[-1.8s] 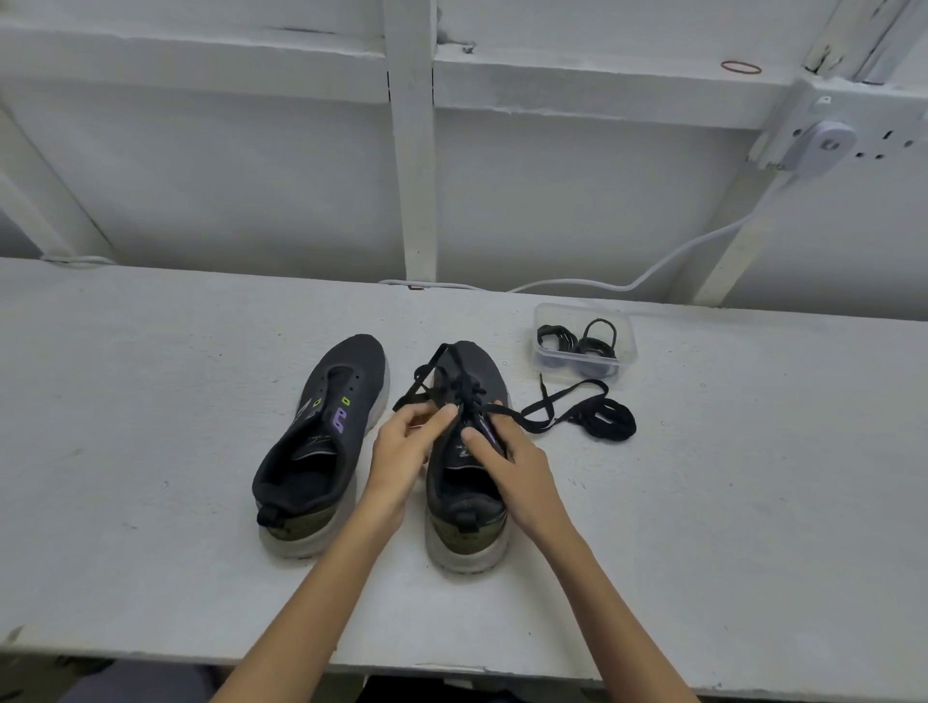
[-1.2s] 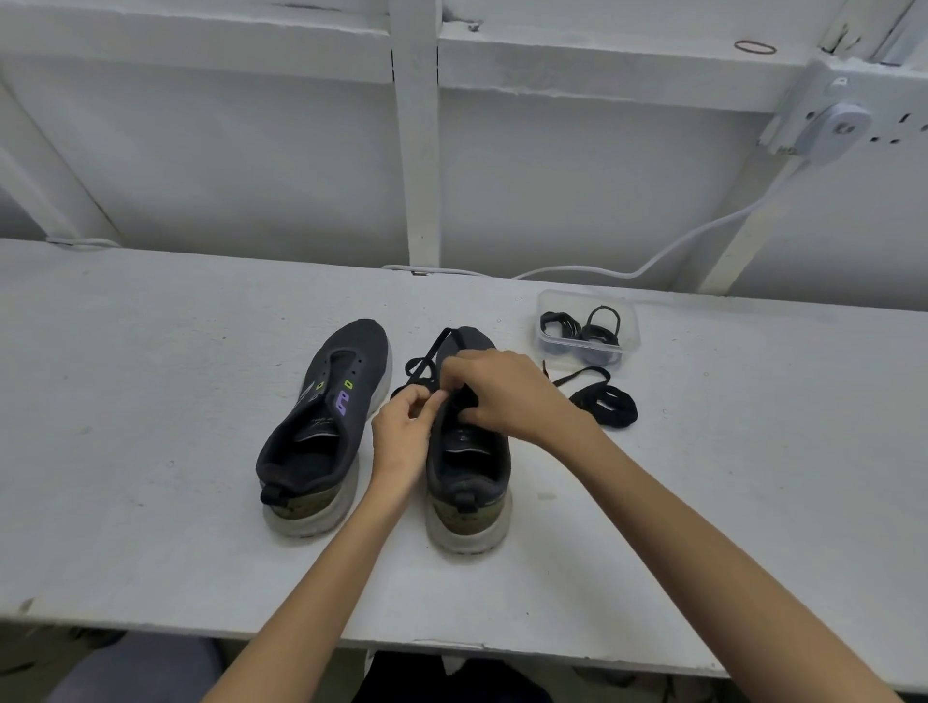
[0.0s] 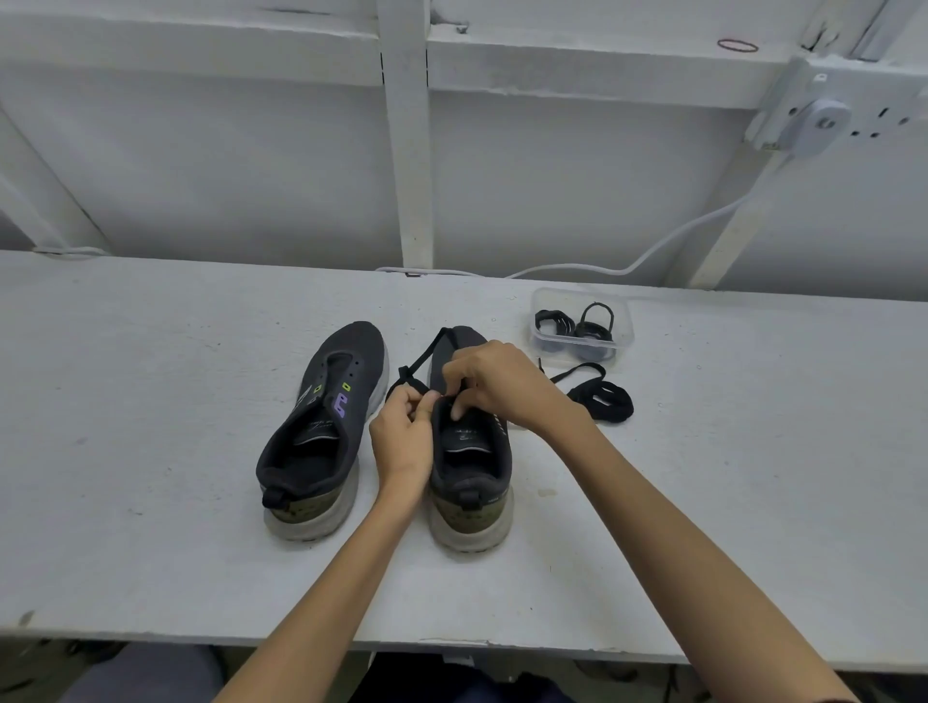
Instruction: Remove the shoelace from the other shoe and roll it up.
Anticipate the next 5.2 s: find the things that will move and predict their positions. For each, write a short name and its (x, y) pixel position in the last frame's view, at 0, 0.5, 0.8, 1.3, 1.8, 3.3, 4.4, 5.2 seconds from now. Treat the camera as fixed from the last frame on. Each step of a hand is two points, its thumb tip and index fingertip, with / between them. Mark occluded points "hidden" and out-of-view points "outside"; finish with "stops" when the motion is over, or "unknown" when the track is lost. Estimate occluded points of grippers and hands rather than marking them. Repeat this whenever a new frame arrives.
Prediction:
black flat shoelace: (434, 365) (453, 373) (460, 382) (454, 375) (460, 383) (470, 374) (481, 377) (480, 378)
left hand: (429, 392)/(428, 410) (421, 374)/(424, 393) (468, 412)/(454, 387) (463, 434)/(449, 378) stops
right hand: (455, 413)/(456, 396) (467, 387)/(468, 371) (476, 398)/(477, 400) (476, 368)/(482, 370) (476, 395)/(481, 397) (490, 372)/(499, 388) (513, 339)/(520, 359) (500, 355)/(513, 371)

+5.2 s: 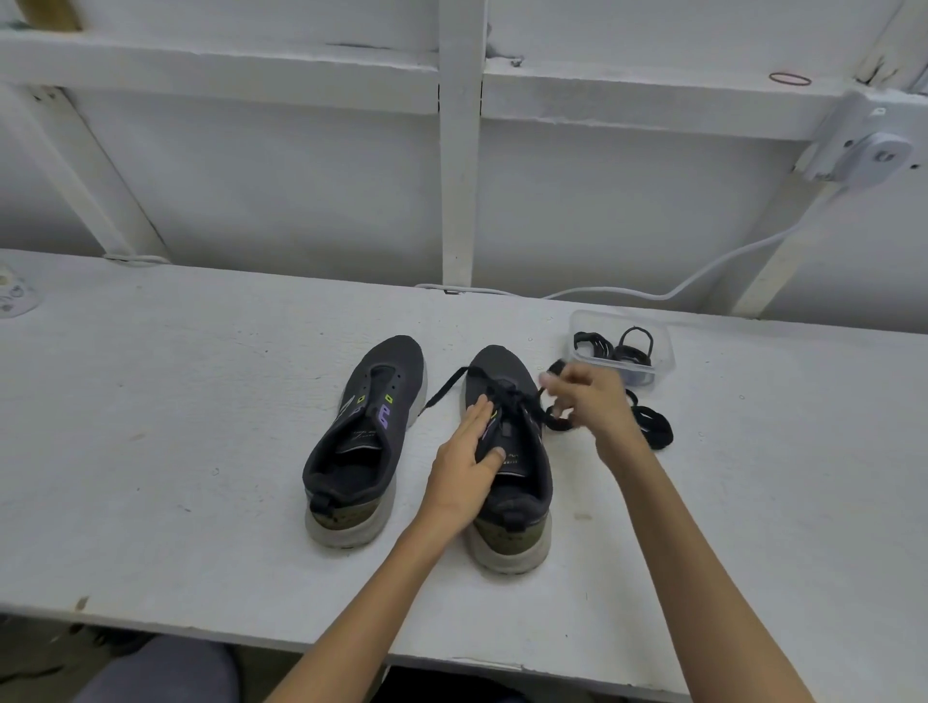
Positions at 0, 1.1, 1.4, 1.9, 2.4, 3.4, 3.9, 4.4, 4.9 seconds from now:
black flat shoelace: (519, 397) (543, 396) (539, 401) (556, 397) (551, 398) (546, 399) (547, 399) (548, 397) (540, 401)
left hand: (495, 451)/(489, 399) (495, 451)/(491, 398) (495, 450)/(489, 398) (496, 451)/(490, 397) (516, 420)/(517, 408) (508, 410)/(511, 413) (515, 406)/(516, 406) (517, 403)/(520, 404) (495, 412)/(496, 411)
right hand: (540, 375)/(553, 391) (552, 367)/(559, 382) (532, 378)/(544, 403) (531, 397)/(539, 419) (532, 402)/(536, 419) (526, 404)/(522, 420) (529, 403)/(527, 420) (538, 397)/(531, 411) (517, 401)/(516, 397)

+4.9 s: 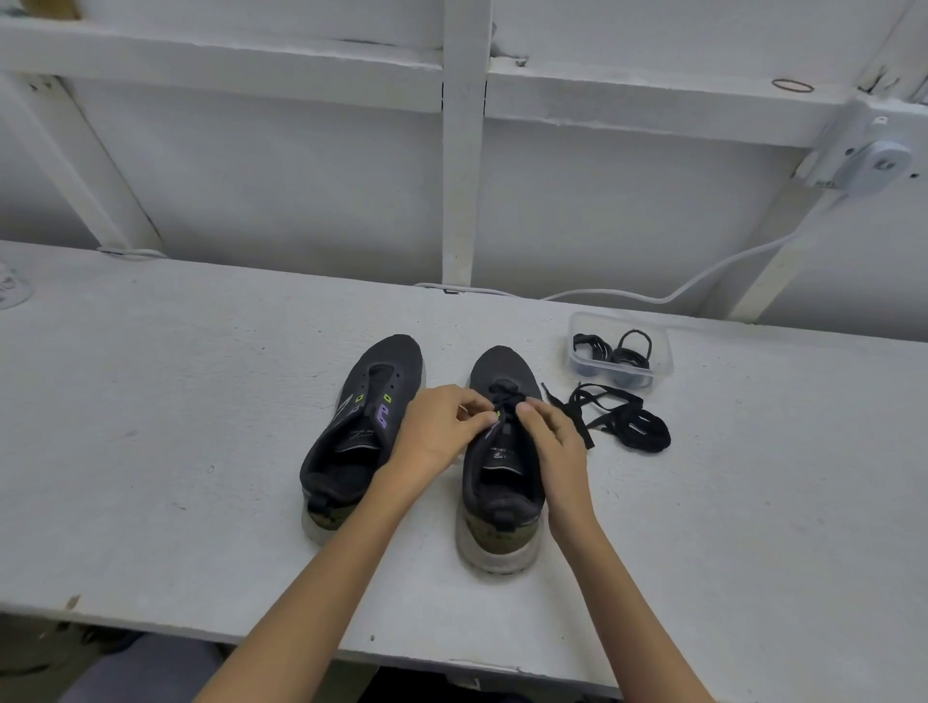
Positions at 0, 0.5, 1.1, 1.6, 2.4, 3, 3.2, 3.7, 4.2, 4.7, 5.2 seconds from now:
black flat shoelace: (539, 403) (549, 406) (545, 407) (543, 407) (526, 405) (520, 405) (521, 406) (518, 404) (510, 399) (498, 391) (501, 394)
left hand: (494, 414)/(495, 412) (494, 379)/(483, 387) (482, 388)/(481, 394) (489, 395)/(483, 408) (454, 345)/(456, 363) (447, 327)/(447, 351) (498, 402)/(483, 422) (498, 388)/(486, 402) (482, 366)/(475, 382) (441, 324)/(441, 349) (472, 393)/(466, 416)
right hand: (516, 403)/(515, 399) (510, 419)/(511, 397) (505, 415)/(504, 399) (511, 421)/(505, 434) (513, 423)/(507, 438) (512, 422)/(502, 427) stops

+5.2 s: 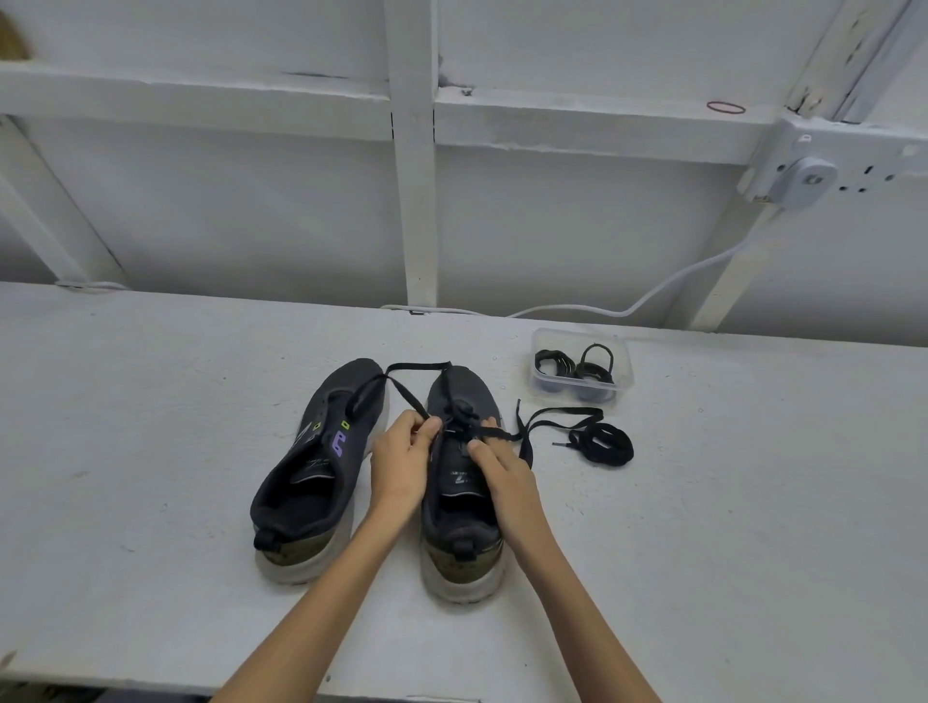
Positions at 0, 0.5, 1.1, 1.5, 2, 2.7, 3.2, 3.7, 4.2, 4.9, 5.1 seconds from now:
black flat shoelace: (461, 415) (431, 403) (430, 405) (428, 405) (429, 406) (463, 410) (460, 414) (448, 403) (463, 410) stops
left hand: (431, 415)/(426, 439) (432, 419)/(426, 438) (427, 418)/(425, 440) (427, 419)/(424, 441) (428, 419)/(425, 439) (433, 413)/(437, 421) (474, 444)/(447, 408) stops
right hand: (466, 439)/(459, 446) (453, 424)/(436, 409) (448, 434)/(437, 420) (446, 443)/(432, 421) (440, 444)/(440, 423) (493, 412)/(486, 412) (469, 424)/(478, 430) (467, 402)/(478, 405) (484, 412)/(487, 416) (487, 387)/(491, 397) (473, 423)/(486, 433)

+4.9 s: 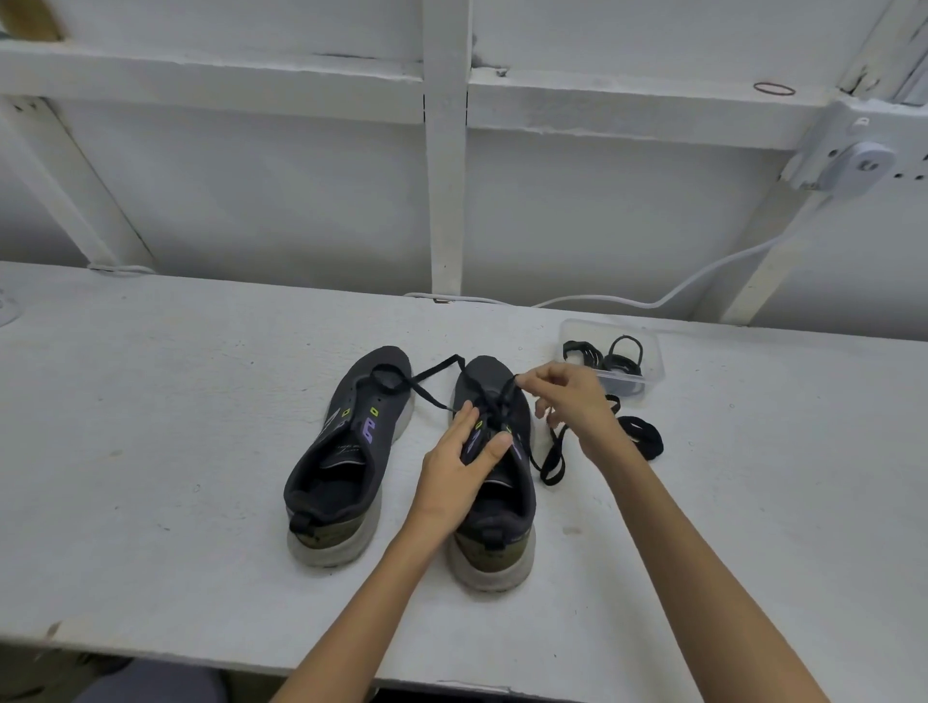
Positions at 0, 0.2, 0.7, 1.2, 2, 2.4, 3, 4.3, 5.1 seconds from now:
black flat shoelace: (496, 400) (495, 403) (506, 405) (512, 406) (514, 401) (519, 403) (523, 404) (551, 396) (540, 399)
right hand: (517, 378)/(521, 387) (502, 414)/(514, 424) (515, 416)/(517, 415) (511, 420)/(510, 419) (530, 406)/(530, 407) (507, 415)/(508, 420) (528, 390)/(532, 398) (577, 341)/(575, 351) (501, 406)/(514, 417)

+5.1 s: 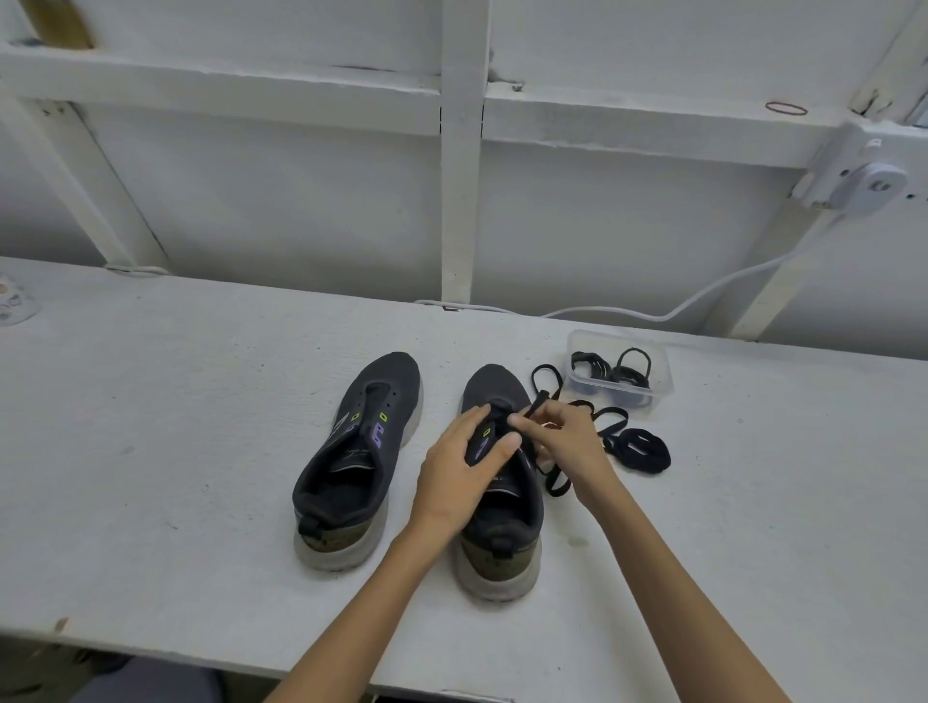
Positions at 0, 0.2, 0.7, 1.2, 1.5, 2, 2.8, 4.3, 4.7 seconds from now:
left hand: (513, 434)/(493, 405) (501, 404)/(506, 424) (509, 431)/(515, 424) (504, 416)/(512, 420) (506, 423)/(511, 423) (504, 410)/(511, 414) (489, 418)/(486, 420) (493, 406)/(477, 414) (471, 373)/(466, 390)
right hand: (510, 415)/(522, 426) (517, 417)/(519, 426) (523, 409)/(529, 425) (525, 423)/(519, 421) (525, 418)/(520, 422) (526, 411)/(530, 429) (504, 425)/(511, 421) (500, 434)/(511, 405) (503, 433)/(512, 407)

